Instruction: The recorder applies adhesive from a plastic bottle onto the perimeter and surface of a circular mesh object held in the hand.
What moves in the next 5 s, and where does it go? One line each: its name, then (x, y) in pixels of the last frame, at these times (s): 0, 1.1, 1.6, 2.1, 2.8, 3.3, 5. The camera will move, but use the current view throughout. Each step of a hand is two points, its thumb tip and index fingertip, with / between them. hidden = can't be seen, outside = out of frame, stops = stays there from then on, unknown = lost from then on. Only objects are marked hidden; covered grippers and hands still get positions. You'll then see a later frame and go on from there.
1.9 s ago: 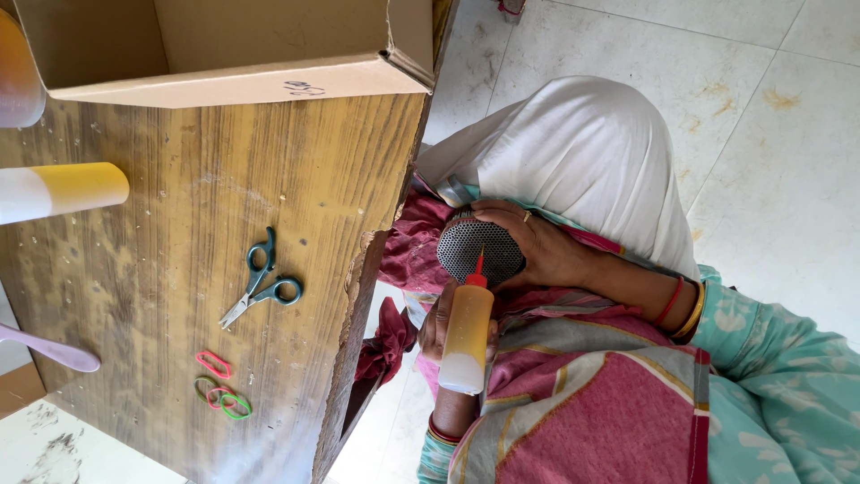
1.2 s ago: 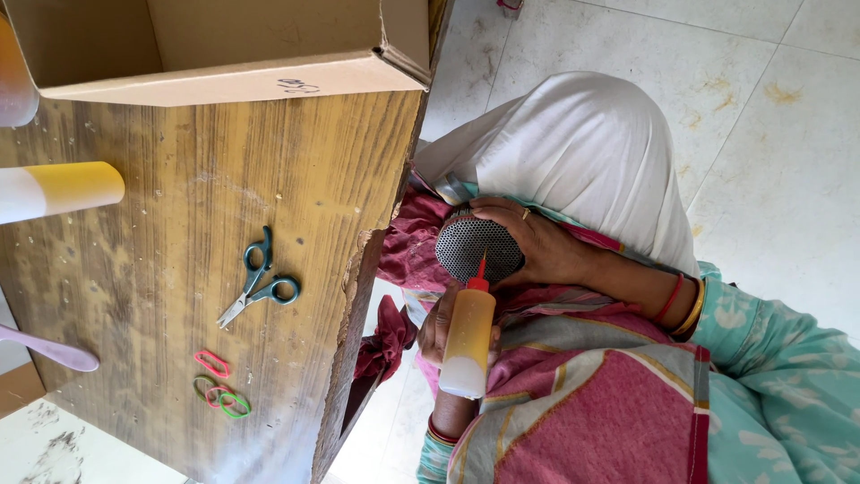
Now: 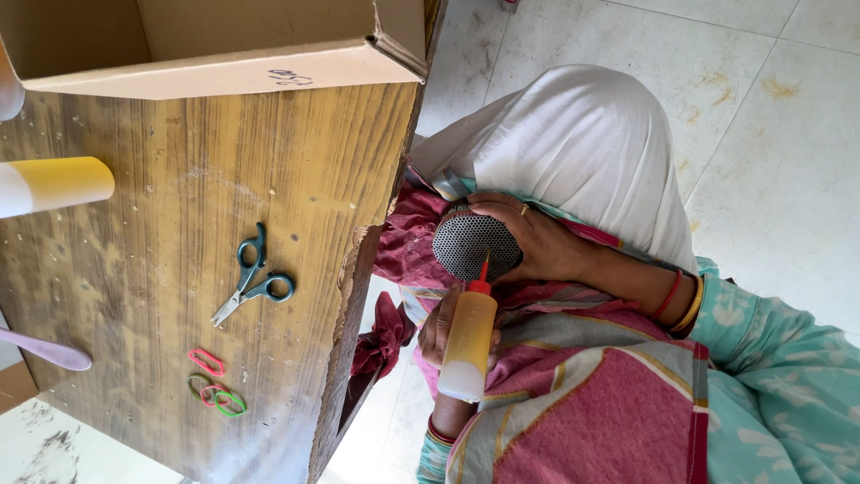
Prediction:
glue squeeze bottle with red nozzle: (469, 340) (473, 341) (473, 343) (475, 345) (478, 348) (480, 350) (431, 400)
round black mesh object: (476, 245) (475, 244) (474, 243) (473, 244) (474, 242) (473, 241) (413, 307)
left hand: (498, 326)/(473, 297) (502, 326)/(477, 299) (501, 329)/(476, 302) (503, 330)/(473, 303) (508, 335)/(464, 301) (510, 335)/(466, 303) (469, 374)/(432, 343)
right hand: (489, 287)/(475, 208) (487, 285)/(473, 206) (488, 286)/(473, 205) (488, 286)/(471, 205) (486, 284)/(474, 204) (486, 283)/(473, 204) (440, 343)/(402, 276)

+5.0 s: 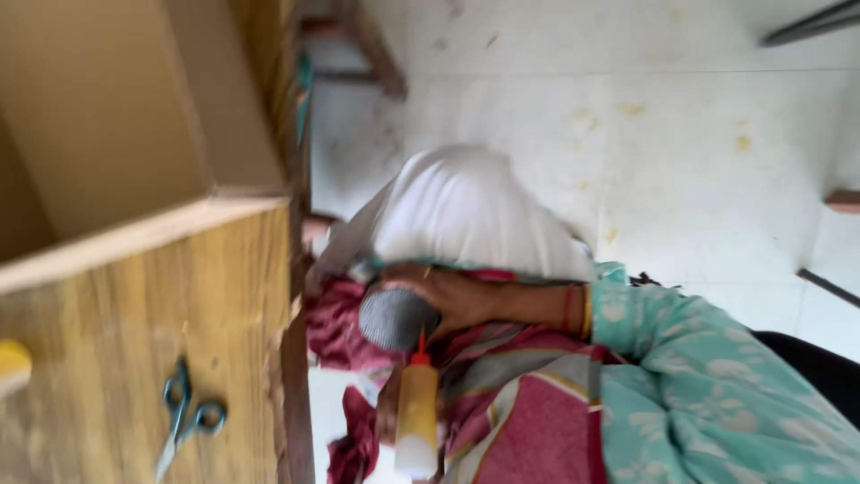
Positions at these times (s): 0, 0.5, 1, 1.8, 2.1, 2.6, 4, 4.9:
glue squeeze bottle with red nozzle: (418, 410) (395, 415) (370, 419) (433, 309) (409, 302) (419, 290) (429, 301) (434, 304)
round black mesh object: (398, 317) (381, 340) (365, 362) (449, 218) (449, 223) (450, 226) stops

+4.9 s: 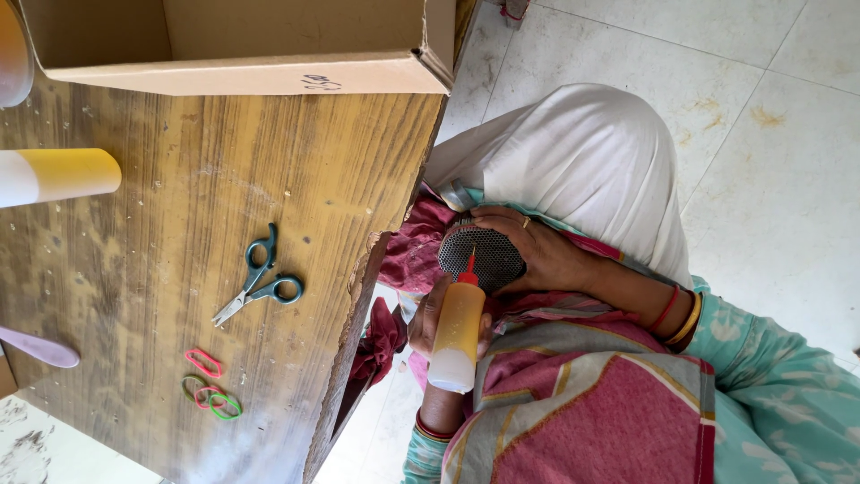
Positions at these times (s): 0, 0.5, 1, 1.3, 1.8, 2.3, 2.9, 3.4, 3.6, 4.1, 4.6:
glue squeeze bottle with red nozzle: (457, 331) (460, 331) (460, 333) (464, 338) (466, 338) (467, 340) (466, 341) (468, 343) stops
left hand: (485, 307)/(464, 287) (489, 308)/(456, 284) (491, 313)/(452, 285) (495, 318)/(456, 287) (496, 318)/(458, 288) (498, 319)/(457, 288) (499, 323)/(460, 292) (500, 325)/(464, 295) (503, 330)/(469, 299) stops

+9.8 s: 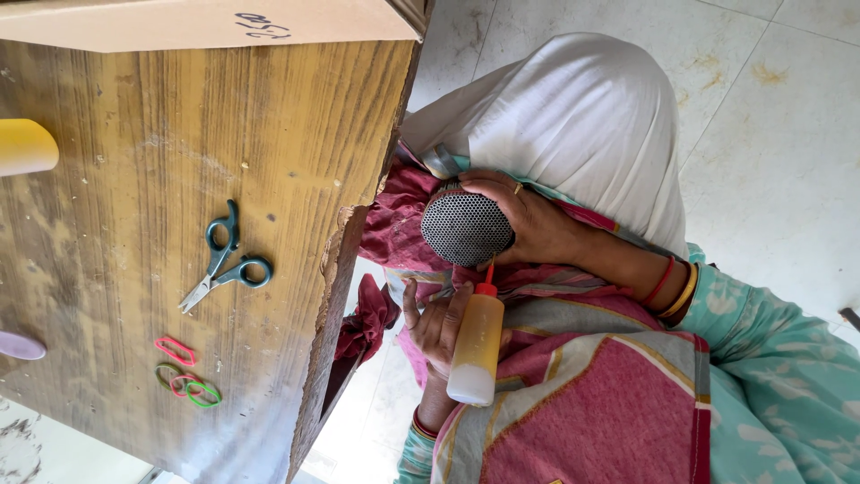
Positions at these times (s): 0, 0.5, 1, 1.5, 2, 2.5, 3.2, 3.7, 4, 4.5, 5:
glue squeeze bottle with red nozzle: (477, 343) (470, 342) (473, 341) (475, 341) (413, 428) (436, 360) (450, 315) (417, 295) (421, 289) stops
round black mesh object: (466, 226) (467, 225) (464, 227) (465, 227) (367, 344) (425, 259) (471, 195) (470, 212) stops
left hand: (510, 325)/(464, 281) (506, 322)/(461, 284) (509, 322)/(463, 284) (507, 323)/(464, 286) (487, 351)/(450, 322) (475, 336)/(446, 313) (489, 298)/(456, 258) (449, 277)/(422, 252) (451, 267)/(415, 245) stops
right hand: (479, 272)/(467, 184) (485, 269)/(465, 187) (481, 269)/(464, 183) (481, 269)/(468, 184) (407, 372)/(349, 311) (453, 298)/(407, 229) (491, 237)/(477, 147) (493, 250)/(465, 176) stops

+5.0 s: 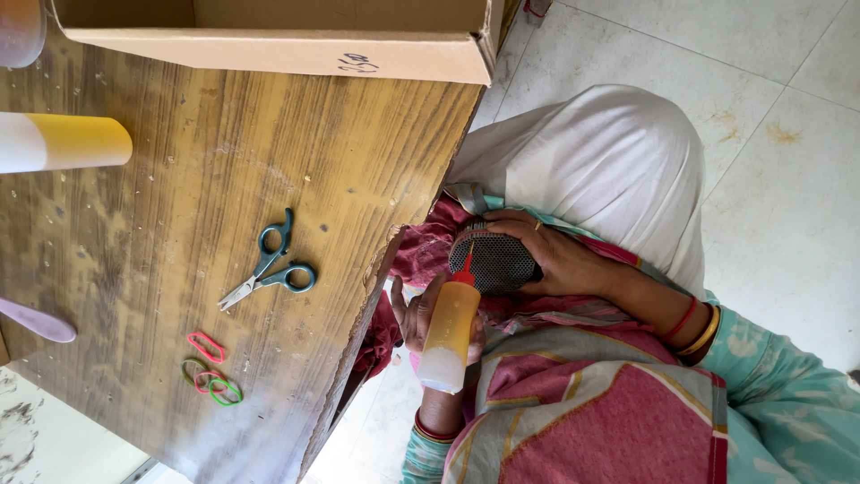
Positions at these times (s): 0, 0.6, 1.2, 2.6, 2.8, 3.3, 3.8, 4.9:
glue squeeze bottle with red nozzle: (450, 331) (454, 325) (456, 328) (462, 333) (464, 332) (466, 331) (466, 331) (468, 340)
left hand: (480, 311)/(448, 284) (483, 307)/(447, 280) (485, 308)/(450, 281) (491, 317)/(455, 286) (492, 314)/(456, 285) (492, 314)/(457, 285) (493, 314)/(459, 284) (498, 322)/(464, 290)

